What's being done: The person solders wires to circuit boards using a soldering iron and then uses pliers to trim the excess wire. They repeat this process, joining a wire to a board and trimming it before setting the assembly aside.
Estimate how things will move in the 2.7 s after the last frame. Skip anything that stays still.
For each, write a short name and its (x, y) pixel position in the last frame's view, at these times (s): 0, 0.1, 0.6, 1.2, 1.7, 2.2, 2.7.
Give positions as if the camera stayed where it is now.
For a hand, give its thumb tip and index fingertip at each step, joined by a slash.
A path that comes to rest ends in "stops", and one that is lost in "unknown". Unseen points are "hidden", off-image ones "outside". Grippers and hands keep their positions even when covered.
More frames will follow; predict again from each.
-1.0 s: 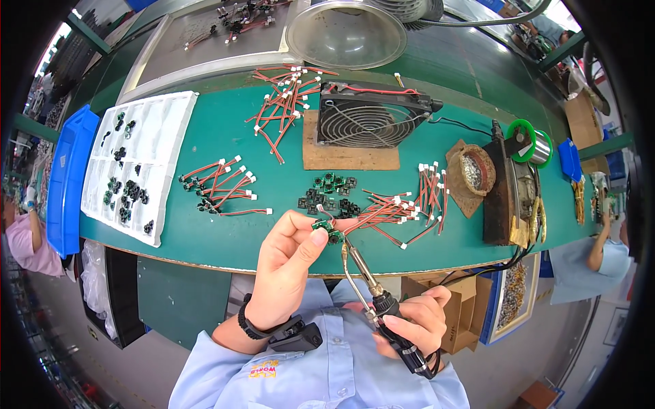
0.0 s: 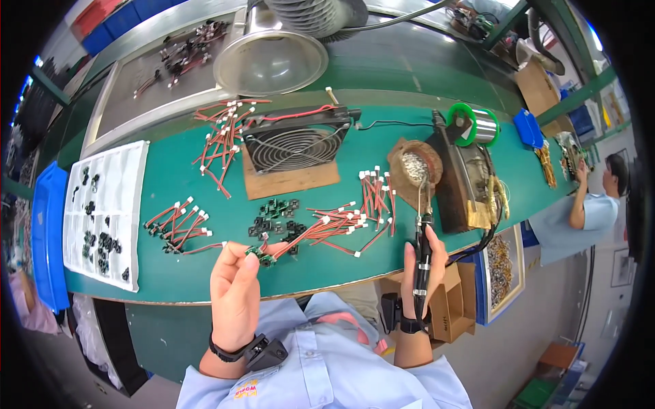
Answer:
black soldering iron with solder feed tube: (423, 251) (432, 257) (447, 254) (443, 242) (451, 224) (469, 155) (466, 149)
small green circuit board with red wires: (265, 257) (265, 256) (219, 245) (180, 239) (192, 237) stops
left hand: (256, 257)/(259, 253) (255, 256)/(259, 252) (205, 249)/(211, 241) (167, 246)/(158, 234) (336, 304)/(343, 291) (302, 299)/(306, 293) (299, 299)/(303, 292)
right hand: (415, 251)/(433, 233) (418, 250)/(436, 231) (428, 256)/(449, 243) (420, 247)/(448, 235) (439, 231)/(453, 212) (485, 176)/(462, 156) (488, 173)/(462, 154)

